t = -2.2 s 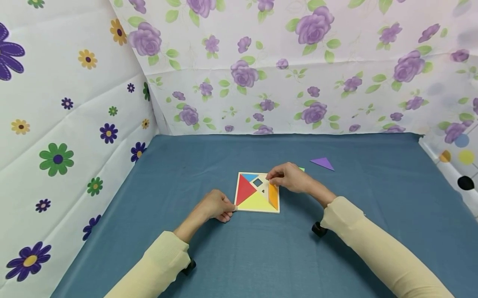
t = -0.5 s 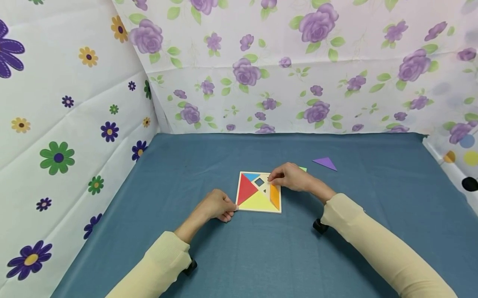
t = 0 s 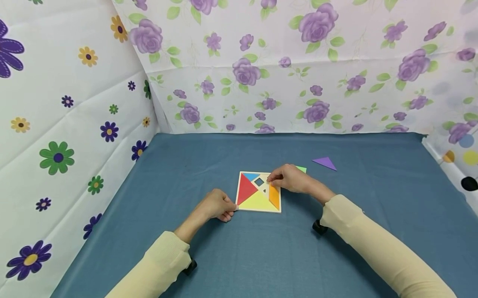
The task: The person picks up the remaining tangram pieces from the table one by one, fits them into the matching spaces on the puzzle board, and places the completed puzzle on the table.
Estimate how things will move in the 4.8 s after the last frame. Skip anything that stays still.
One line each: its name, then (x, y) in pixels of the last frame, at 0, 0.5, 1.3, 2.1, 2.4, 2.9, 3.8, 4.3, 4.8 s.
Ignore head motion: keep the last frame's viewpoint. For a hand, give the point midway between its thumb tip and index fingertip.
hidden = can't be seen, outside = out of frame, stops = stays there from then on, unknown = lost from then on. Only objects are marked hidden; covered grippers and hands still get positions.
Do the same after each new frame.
right hand: (265, 182) (265, 182) (265, 183) (266, 183) (266, 182) (275, 179) (297, 170) stops

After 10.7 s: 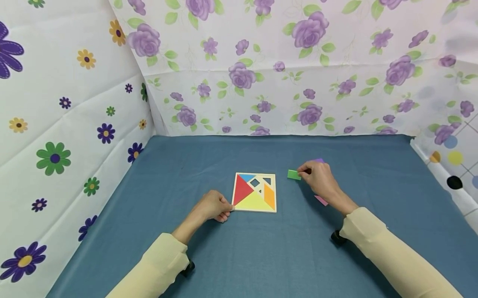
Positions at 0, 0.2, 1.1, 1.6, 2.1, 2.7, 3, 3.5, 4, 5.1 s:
green square tangram piece: (294, 175) (295, 174) (291, 172) (286, 170) (280, 169) (275, 170) (271, 172) (265, 174) (261, 176) (256, 180)
right hand: (293, 172) (293, 171) (291, 169) (287, 168) (280, 167) (275, 167) (271, 169) (265, 170) (262, 173) (257, 176)

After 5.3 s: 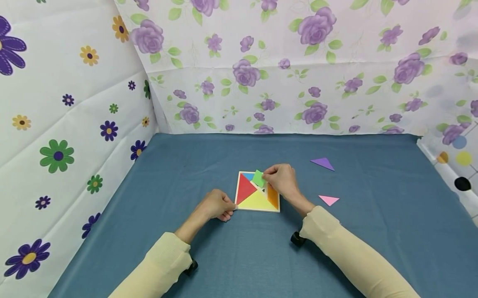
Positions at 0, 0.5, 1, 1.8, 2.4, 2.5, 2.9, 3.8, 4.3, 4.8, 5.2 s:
right hand: (260, 176) (259, 177) (259, 178) (259, 178) (260, 179) (260, 179) (260, 180) (261, 184) (262, 184) (267, 176) (279, 180)

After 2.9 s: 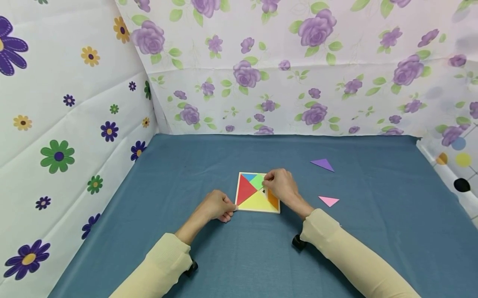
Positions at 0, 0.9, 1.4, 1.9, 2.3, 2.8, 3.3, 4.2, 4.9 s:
right hand: (260, 181) (261, 185) (262, 185) (267, 177) (279, 181) (300, 184) (321, 187) (328, 195) (325, 197)

